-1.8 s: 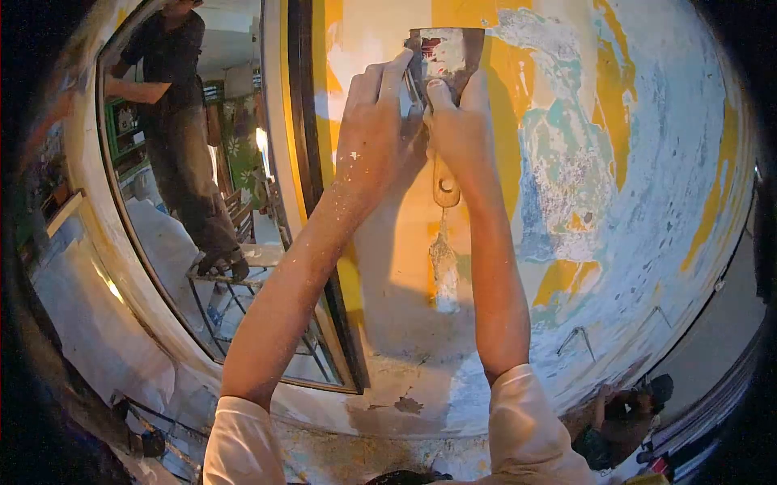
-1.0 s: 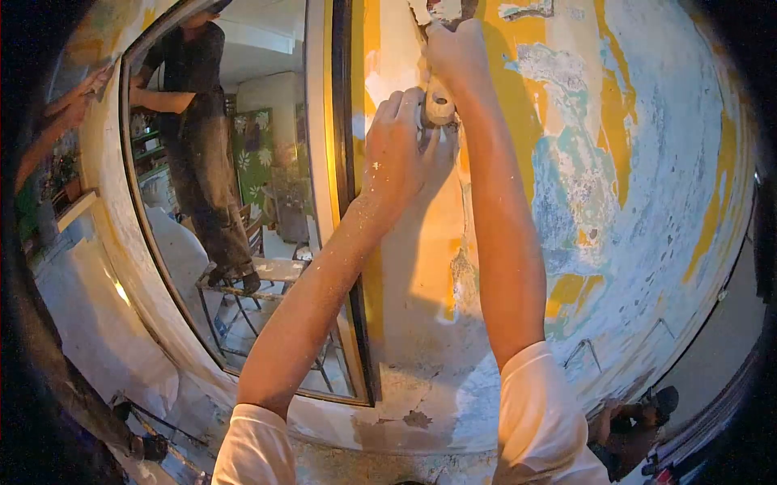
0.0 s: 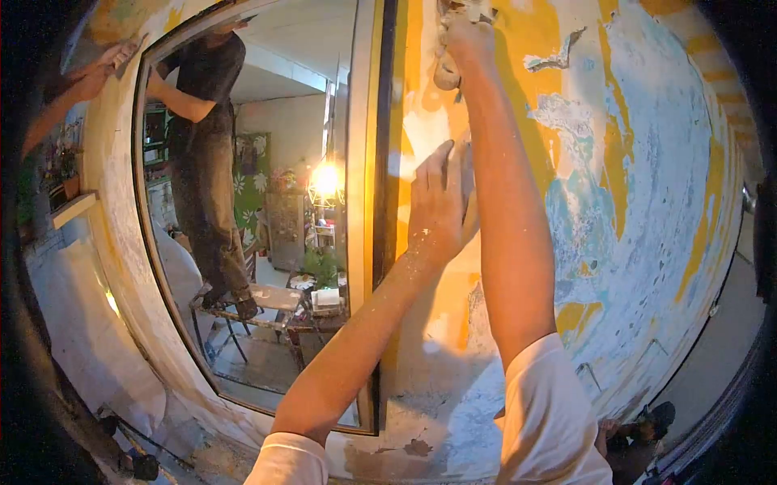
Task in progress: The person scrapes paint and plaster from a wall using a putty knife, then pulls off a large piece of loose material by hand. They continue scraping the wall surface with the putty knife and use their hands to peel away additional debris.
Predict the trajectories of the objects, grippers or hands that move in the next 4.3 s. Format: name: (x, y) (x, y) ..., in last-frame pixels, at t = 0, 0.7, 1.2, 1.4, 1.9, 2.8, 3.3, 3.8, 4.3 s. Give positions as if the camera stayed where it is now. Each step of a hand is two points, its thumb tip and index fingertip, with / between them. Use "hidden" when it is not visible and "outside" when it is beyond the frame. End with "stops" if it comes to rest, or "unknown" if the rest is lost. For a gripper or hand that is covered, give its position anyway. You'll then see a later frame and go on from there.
putty knife with wooden handle: (464, 17) outside (529, 16) (517, 46) (473, 1) (525, 155) (500, 147) (487, 125) (486, 108)
left hand: (475, 193)/(459, 146) (399, 447)/(404, 422) (351, 459)/(350, 444) (356, 462)/(355, 448) (361, 473)/(358, 461) outside outside/(396, 483) (443, 299)/(432, 273) (486, 160)/(450, 117)
right hand: (441, 11)/(438, 13) outside (529, 10)/(536, 7) (513, 46)/(517, 48) (468, 2)/(467, 10) (524, 162)/(532, 142) (501, 156)/(505, 138) (481, 134)/(492, 128) (480, 121)/(480, 109)

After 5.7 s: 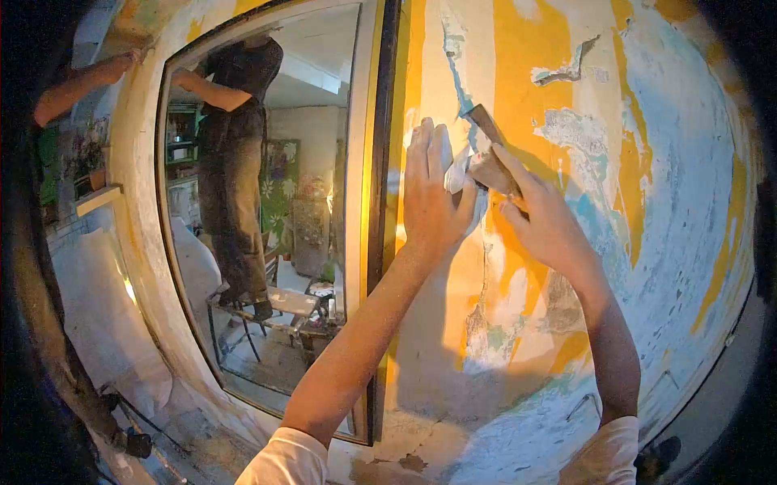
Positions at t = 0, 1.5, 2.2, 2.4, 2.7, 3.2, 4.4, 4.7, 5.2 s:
putty knife with wooden handle: (498, 167) (466, 87) (453, 38) (452, 26) (450, 26) (474, 35) (482, 166) (495, 164) (507, 233)
large teal-backed sheet of paint: (452, 133) (452, 133) (452, 133) (452, 133) (452, 133) (452, 133) (410, 153) (411, 155) (412, 168)
left hand: (466, 180)/(441, 129) (447, 167)/(434, 127) (449, 173)/(432, 127) (449, 172)/(431, 128) (452, 168)/(432, 128) (438, 173)/(432, 130) (430, 171)/(422, 156) (430, 176)/(424, 162) (424, 192)/(413, 178)
right hand: (510, 206)/(506, 160) (477, 117)/(475, 95) (458, 57)/(459, 41) (454, 36)/(458, 24) (452, 48)/(462, 40) (492, 50)/(489, 36) (507, 197)/(507, 179) (522, 192)/(524, 171) (534, 265)/(533, 242)

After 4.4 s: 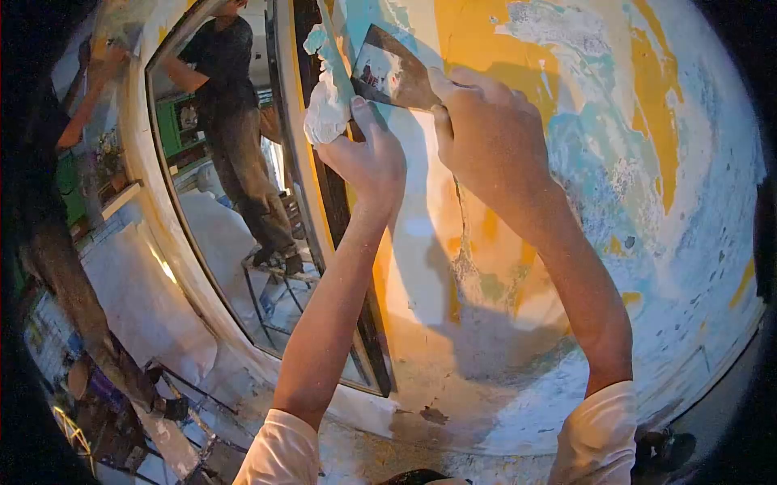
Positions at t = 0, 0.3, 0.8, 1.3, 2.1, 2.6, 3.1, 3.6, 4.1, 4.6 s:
putty knife with wooden handle: (407, 80) (423, 73) (471, 160) (518, 384) outside (473, 433) (525, 316) (501, 327) (469, 355) (452, 335)
large teal-backed sheet of paint: (330, 87) (331, 88) (316, 105) (351, 248) hidden hidden hidden hidden hidden hidden
dark folded piece of sandpaper: hidden hidden hidden hidden hidden hidden (391, 378) (444, 339) (449, 363) (440, 346)
left hand: (359, 100)/(346, 86) (357, 106)/(349, 93) (340, 125)/(324, 113) (354, 295)/(331, 272) (497, 459)/(499, 442) (307, 454)/(305, 453) (398, 374)/(403, 363) (451, 343)/(455, 336) (455, 347)/(457, 360) (437, 330)/(441, 345)
right hand: (450, 112)/(447, 89) (471, 103)/(469, 76) (513, 201)/(510, 170) (506, 408)/(513, 398) outside (470, 446)/(479, 437) (511, 346)/(506, 344) (494, 355)/(488, 359) (462, 376)/(460, 375) (449, 366)/(447, 361)

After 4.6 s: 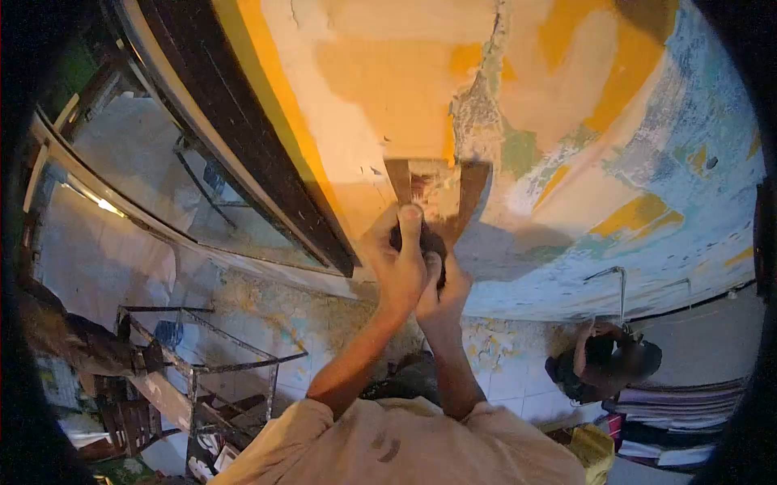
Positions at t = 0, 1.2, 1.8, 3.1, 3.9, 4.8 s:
putty knife with wooden handle: (436, 218) (441, 245) (442, 242) (434, 233) stops
dark folded piece of sandpaper: (419, 242) (437, 267) (430, 268) (425, 262) (423, 255) (422, 257)
left hand: (414, 217)/(420, 239) (419, 231)/(432, 248) (422, 238)/(429, 251) (405, 221)/(417, 229) (399, 221)/(417, 227) (410, 224)/(412, 233)
right hand: (432, 267)/(428, 255) (445, 287)/(442, 273) (456, 248)/(450, 246) (444, 237)/(440, 234) (447, 223)/(444, 225) (458, 234)/(450, 240)

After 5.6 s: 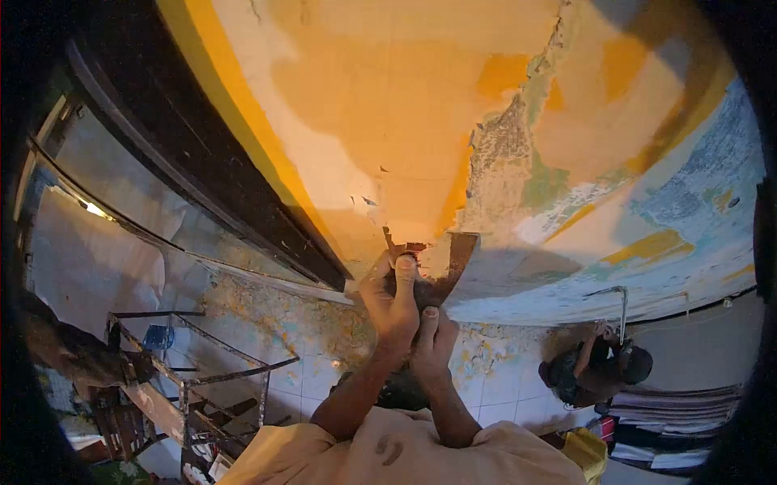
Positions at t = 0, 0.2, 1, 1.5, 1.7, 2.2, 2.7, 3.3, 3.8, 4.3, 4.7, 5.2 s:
putty knife with wooden handle: (432, 267) (434, 266) (437, 265) (432, 256) (433, 257) (422, 257) (415, 211) (435, 250) (436, 252) (443, 241) (432, 236) (443, 132)
dark folded piece of sandpaper: (420, 292) (422, 289) (422, 290) (419, 282) (412, 285) (405, 291) (361, 258) (379, 287) (383, 286) (385, 283) (370, 273) (329, 193)
cream and yellow paint flake: (430, 221) (430, 221) (430, 221) (430, 221) (430, 221) (430, 221) (437, 239) (435, 303) (433, 305) (440, 301) (435, 297) (442, 244)
left hand: (405, 254)/(413, 271) (405, 251)/(416, 265) (402, 245)/(419, 265) (390, 228)/(405, 252) (402, 250)/(409, 262) (397, 256)/(401, 266) (384, 240)/(383, 232) (409, 263)/(411, 274) (412, 260)/(414, 268) (413, 253)/(416, 265) (395, 227)/(401, 233) (368, 178)/(387, 181)
right hand: (431, 308)/(418, 324) (432, 307)/(422, 321) (435, 303)/(423, 319) (432, 299)/(420, 309) (431, 297)/(416, 304) (422, 302)/(407, 309) (411, 301)/(406, 292) (402, 326)/(414, 306) (424, 314)/(411, 306) (427, 305)/(422, 298) (412, 298)/(412, 275) (399, 285)/(402, 250)

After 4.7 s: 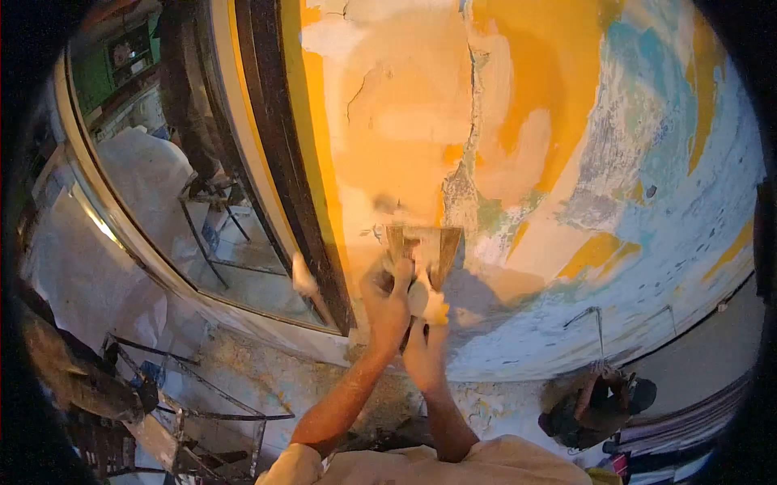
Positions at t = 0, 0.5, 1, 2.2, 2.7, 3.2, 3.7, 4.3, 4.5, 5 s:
putty knife with wooden handle: (426, 259) (430, 186) (402, 236) (373, 143) (427, 183) (432, 161) (401, 148) (391, 144) (397, 137) (418, 123)
dark folded piece of sandpaper: (386, 280) (370, 218) (351, 249) (298, 148) (322, 83) (328, 109) (324, 147) (337, 137) (344, 144) (335, 143)
cream and yellow paint flake: (430, 301) (430, 255) (368, 318) hidden hidden hidden hidden hidden hidden hidden
long cream paint strip: hidden (380, 136) (380, 136) (402, 152) (413, 237) hidden hidden hidden hidden hidden
left hand: (403, 247)/(406, 254) (393, 208)/(401, 213) (377, 230)/(380, 244) (327, 168)/(294, 132) (331, 119)/(314, 66) (321, 118)/(310, 79) (332, 164)/(309, 104) (340, 163)/(336, 101) (334, 168)/(332, 108) (328, 170)/(330, 99)
right hand: (413, 308)/(412, 295) (407, 280)/(408, 263) (376, 287)/(383, 266) (377, 198)/(360, 217) (413, 245)/(415, 221) (413, 224)/(404, 237) (388, 217)/(376, 229) (364, 206)/(364, 192) (367, 202)/(372, 192) (378, 186)/(382, 173)

